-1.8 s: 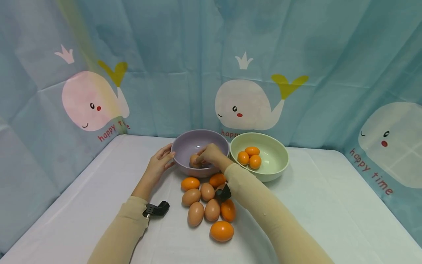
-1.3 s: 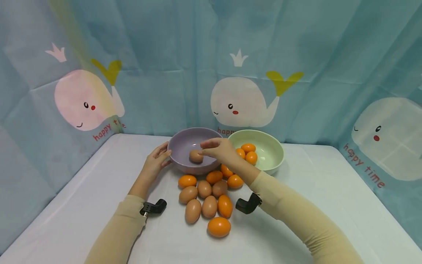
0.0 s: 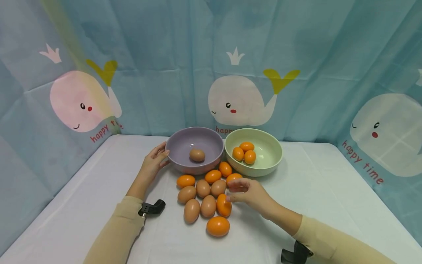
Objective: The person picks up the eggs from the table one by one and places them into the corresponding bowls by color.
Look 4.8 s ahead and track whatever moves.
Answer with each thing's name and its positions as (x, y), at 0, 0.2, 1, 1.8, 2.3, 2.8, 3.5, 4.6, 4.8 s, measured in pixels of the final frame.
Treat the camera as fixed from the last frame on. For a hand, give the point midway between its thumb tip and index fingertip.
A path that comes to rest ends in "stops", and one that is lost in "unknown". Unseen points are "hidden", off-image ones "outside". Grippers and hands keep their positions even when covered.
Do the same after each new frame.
orange egg: (224, 206) (224, 206) (223, 206) (231, 165) (233, 144) (234, 141) (233, 142) (234, 149) (238, 151)
right hand: (223, 192) (222, 197) (219, 204) (228, 163) (230, 141) (232, 137) (231, 139) (233, 143) (230, 145)

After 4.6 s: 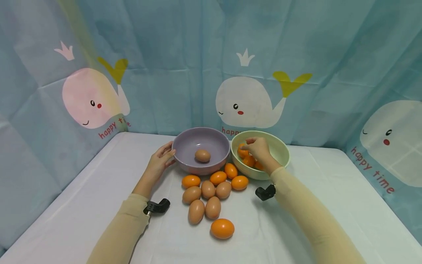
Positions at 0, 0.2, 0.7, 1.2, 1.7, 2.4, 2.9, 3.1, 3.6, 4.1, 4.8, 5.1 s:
orange egg: (243, 150) (249, 155) stops
orange egg: (222, 229) (222, 229) (222, 229) (222, 229) (222, 229) (222, 228) (222, 228) (223, 227) (232, 185) (240, 154) (248, 142) (248, 142)
right hand: (239, 145) (237, 147) (235, 164) (227, 193) (223, 213) (221, 227) (220, 229) (221, 226) (231, 185) (238, 153) (246, 142) (247, 142)

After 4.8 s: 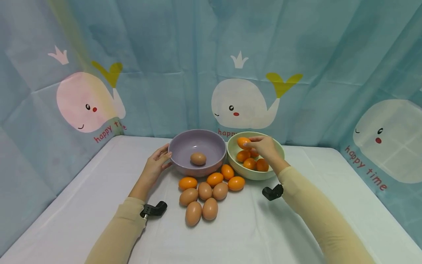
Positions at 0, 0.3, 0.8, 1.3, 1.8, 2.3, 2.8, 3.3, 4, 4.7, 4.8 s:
orange egg: (244, 143) (244, 143) (243, 147) (243, 149) stops
right hand: (242, 142) (243, 143) (241, 147) (241, 148) (242, 150) (248, 152) (245, 164) (242, 180) (241, 188) stops

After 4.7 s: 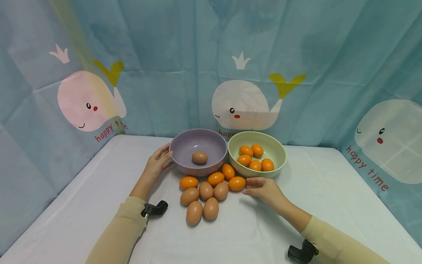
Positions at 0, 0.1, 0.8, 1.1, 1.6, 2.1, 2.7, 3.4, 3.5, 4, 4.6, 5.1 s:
orange egg: (237, 183) (237, 183) (236, 187) (236, 188) (239, 170) (239, 149) (237, 146) (238, 151) (238, 152) (237, 155) stops
right hand: (241, 188) (241, 188) (236, 188) (234, 188) (237, 170) (238, 150) (236, 146) (237, 151) (237, 151) (237, 151) (236, 156) (229, 173)

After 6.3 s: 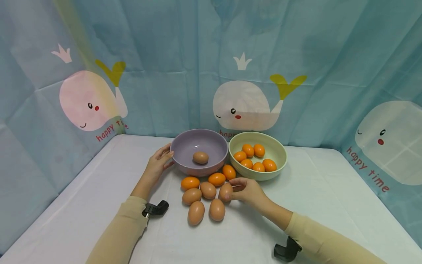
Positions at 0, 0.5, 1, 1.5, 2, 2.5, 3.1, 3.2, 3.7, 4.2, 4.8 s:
brown egg: (226, 193) (225, 193) (221, 177) (208, 157) (205, 145) (202, 142) (201, 145) (201, 147) (200, 152) stops
right hand: (223, 191) (222, 191) (217, 175) (204, 154) (201, 142) (198, 140) (196, 144) (196, 145) (195, 151) (195, 152) (195, 149)

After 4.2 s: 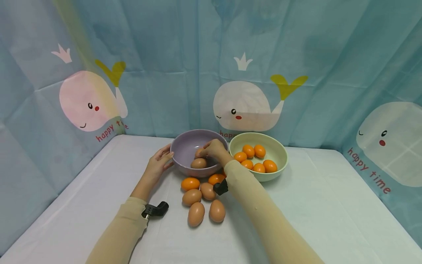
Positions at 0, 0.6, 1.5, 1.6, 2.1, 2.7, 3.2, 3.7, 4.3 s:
brown egg: (217, 211) (217, 211) (217, 211) (217, 211) (217, 211) (216, 211) (216, 211) (216, 186) (212, 157)
right hand: (196, 153) (195, 149) (215, 183) (216, 187) (215, 201) (214, 208) (213, 209) (213, 184) (207, 154)

